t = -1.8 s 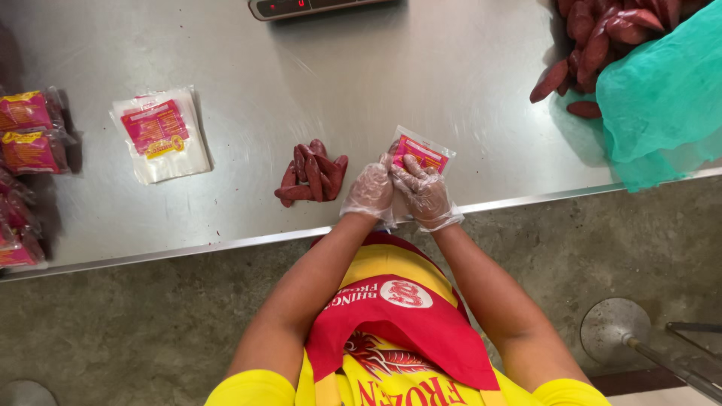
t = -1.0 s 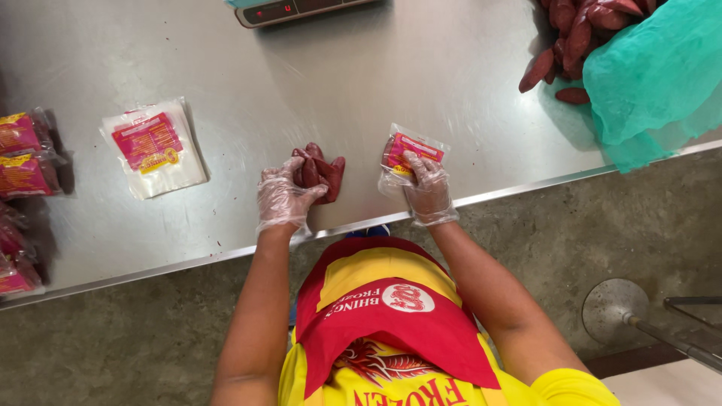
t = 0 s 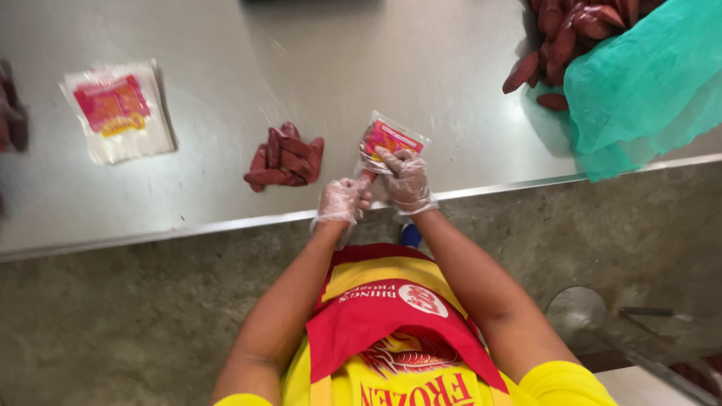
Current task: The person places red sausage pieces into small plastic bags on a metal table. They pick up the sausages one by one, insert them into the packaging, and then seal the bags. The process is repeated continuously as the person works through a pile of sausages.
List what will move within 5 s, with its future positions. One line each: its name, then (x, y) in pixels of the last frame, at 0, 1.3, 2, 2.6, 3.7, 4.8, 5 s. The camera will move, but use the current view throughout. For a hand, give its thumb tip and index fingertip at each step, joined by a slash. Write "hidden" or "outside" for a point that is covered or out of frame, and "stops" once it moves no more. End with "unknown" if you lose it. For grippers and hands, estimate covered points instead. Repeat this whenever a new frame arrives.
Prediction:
pink-labelled plastic bag: (390, 147) (369, 147) (364, 148) (354, 152) (350, 151) (352, 160) (349, 161)
red sausage slice: (266, 177) (351, 187) hidden hidden hidden hidden hidden
red sausage slice: (258, 161) (258, 161) (258, 161) (258, 161) (352, 167) hidden hidden
left hand: (366, 181)/(363, 189) (341, 190)/(346, 183) (366, 165)/(372, 176) (236, 177)/(217, 168) (348, 180)/(341, 185) (281, 182)/(281, 171) (262, 173)/(262, 154)
right hand: (383, 167)/(378, 148) (374, 168)/(365, 137) (363, 189)/(353, 167) (378, 152)/(370, 152) (337, 132)/(327, 132) (384, 108)/(365, 101) (366, 134)/(365, 119)

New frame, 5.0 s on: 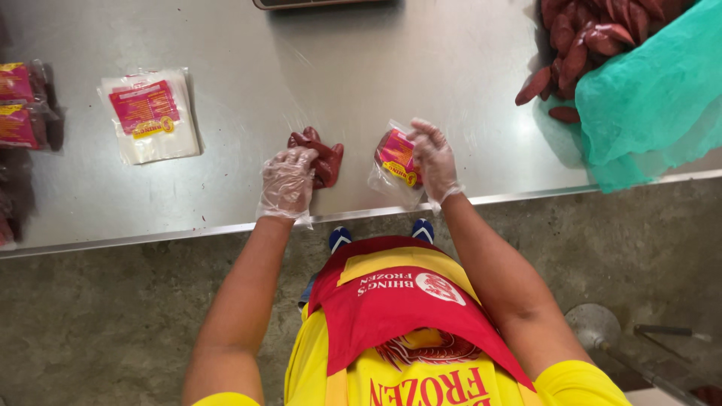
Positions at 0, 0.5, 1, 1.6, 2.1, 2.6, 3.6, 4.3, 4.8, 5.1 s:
red sausage slice: (322, 169) (307, 159) (380, 204) hidden hidden hidden hidden hidden hidden hidden
red sausage slice: (301, 140) (301, 140) (301, 140) (301, 140) (288, 145) (384, 192) hidden hidden hidden hidden
left hand: (314, 170)/(315, 152) (316, 174)/(319, 149) (375, 211)/(379, 205) (369, 193)/(369, 197) (281, 158)/(284, 146) (375, 207)/(368, 207) (318, 172)/(313, 161) (385, 196)/(390, 198) (336, 189)/(336, 166) (325, 179)/(322, 164)
right hand: (416, 135)/(413, 121) (401, 187)/(402, 167) (390, 191)/(390, 171) (386, 196)/(386, 173) (391, 188)/(393, 163) (387, 186)/(385, 165) (397, 193)/(401, 168) (386, 206)/(385, 186) (384, 208)/(394, 181) (394, 201)/(398, 176)

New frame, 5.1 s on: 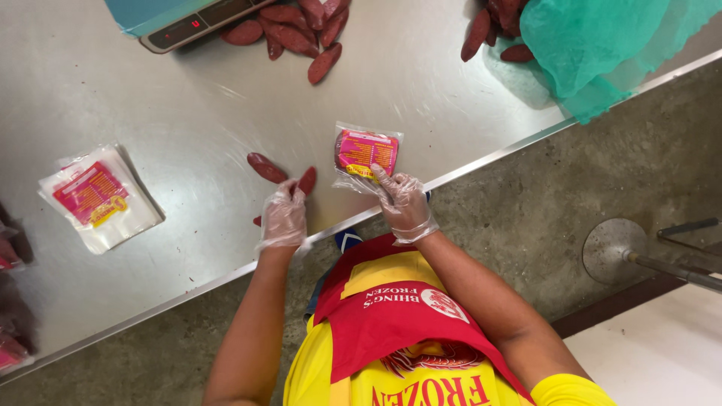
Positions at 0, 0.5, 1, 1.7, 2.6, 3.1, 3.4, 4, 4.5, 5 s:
red sausage slice: (258, 220) (258, 220) (279, 220) hidden hidden hidden hidden hidden hidden hidden
red sausage slice: (267, 168) (267, 168) (267, 168) (267, 168) (327, 222) hidden hidden hidden hidden hidden
left hand: (303, 191)/(296, 177) (360, 193)/(367, 188) (290, 219)/(295, 206) (363, 189)/(368, 183) (333, 222)/(337, 222) (361, 192)/(359, 179) (349, 181)/(345, 179) (341, 172)/(338, 156) (343, 174)/(350, 149) (376, 183)/(363, 172)
right hand: (377, 189)/(371, 164) (367, 196)/(358, 176) (368, 195)/(361, 172) (364, 191)/(356, 173) (358, 185)/(352, 171) (359, 193)/(350, 176) (360, 196)/(348, 178) (377, 182)/(364, 151) (397, 176)/(396, 140) (393, 150)/(383, 131)

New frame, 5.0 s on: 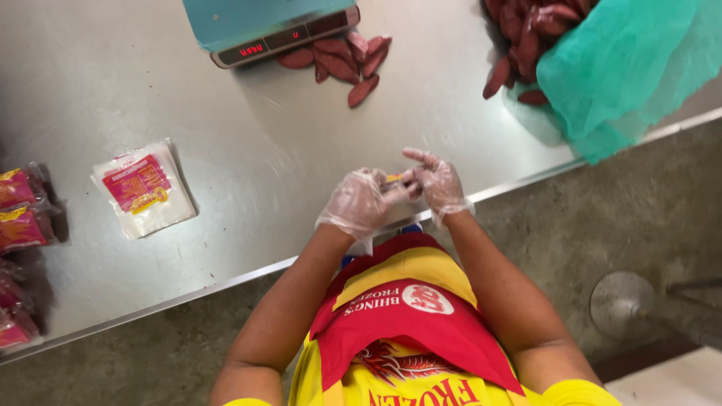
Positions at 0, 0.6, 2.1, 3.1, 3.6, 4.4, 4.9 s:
pink-labelled plastic bag: (397, 183) (404, 165) (380, 206) (401, 205) (385, 206) (47, 269) (28, 261)
left hand: (396, 198)/(384, 188) (394, 173)/(391, 173) (365, 209)/(368, 212) (399, 211)/(391, 194) (379, 231)/(369, 213) (38, 283)/(35, 262) (131, 180)/(128, 167)
right hand: (413, 171)/(406, 153) (416, 141)/(387, 146) (393, 203)/(406, 206) (407, 227)/(398, 195) (395, 211)/(390, 193) (307, 202)/(305, 194) (306, 200)/(305, 196)

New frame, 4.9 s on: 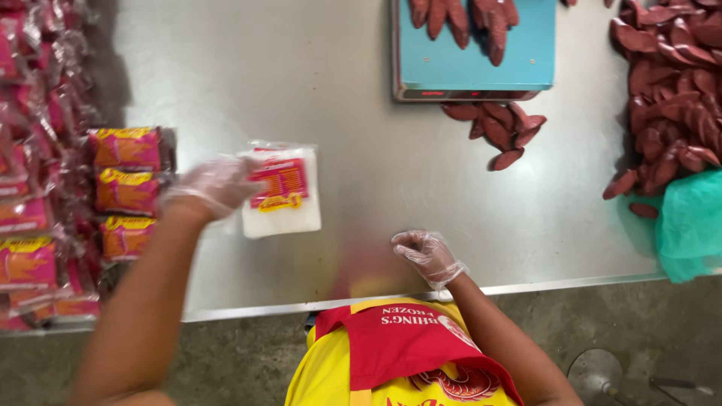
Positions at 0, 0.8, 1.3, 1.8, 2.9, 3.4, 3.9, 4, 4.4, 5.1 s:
pink-labelled plastic bag: (280, 191) (280, 191) (280, 191) (277, 184) (276, 251) (299, 254) (412, 250) (439, 203) (482, 174) (497, 218)
bunch of red sausage slices: (501, 130) (479, 132) (439, 195) (400, 245) (401, 238) stops
left hand: (263, 185)/(255, 165) (465, 120)/(443, 100) (424, 191)/(415, 177) (297, 207)/(281, 201) (268, 245)/(263, 230) (303, 221)/(306, 205) (395, 204)/(399, 198) (420, 205)/(423, 200) (429, 190)/(441, 183) (400, 247)/(398, 227)
right hand: (398, 250)/(395, 244) (485, 124)/(496, 111) (437, 189)/(435, 170) (402, 232)/(397, 221) (307, 235)/(309, 229) (341, 232)/(340, 229) (400, 218)/(407, 216) (430, 209)/(429, 205) (470, 198)/(463, 197) (493, 213)/(483, 204)

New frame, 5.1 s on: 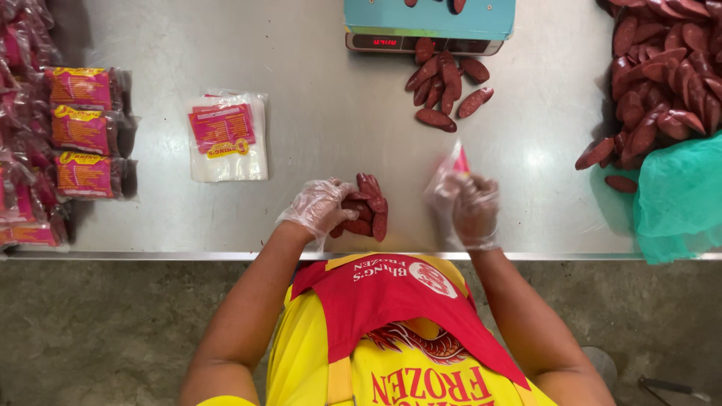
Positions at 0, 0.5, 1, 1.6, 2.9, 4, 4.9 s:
pink-labelled plastic bag: (451, 180) (454, 200) (451, 206) (444, 212) (461, 206) (457, 201) (466, 202)
red sausage slice: (355, 210) (355, 210) (330, 209) (335, 215) hidden hidden hidden
red sausage slice: hidden hidden hidden hidden (356, 217) (352, 213) (415, 237)
left hand: (355, 215)/(356, 195) (339, 214)/(338, 187) (321, 213)/(309, 213) (335, 219)/(326, 221) (409, 241)/(402, 220) (370, 225)/(343, 209) (414, 244)/(420, 237)
right hand: (461, 184)/(449, 173) (434, 207)/(438, 198) (435, 210)/(437, 203) (423, 216)/(423, 198) (430, 209)/(429, 195) (431, 216)/(442, 187) (426, 224)/(439, 188)

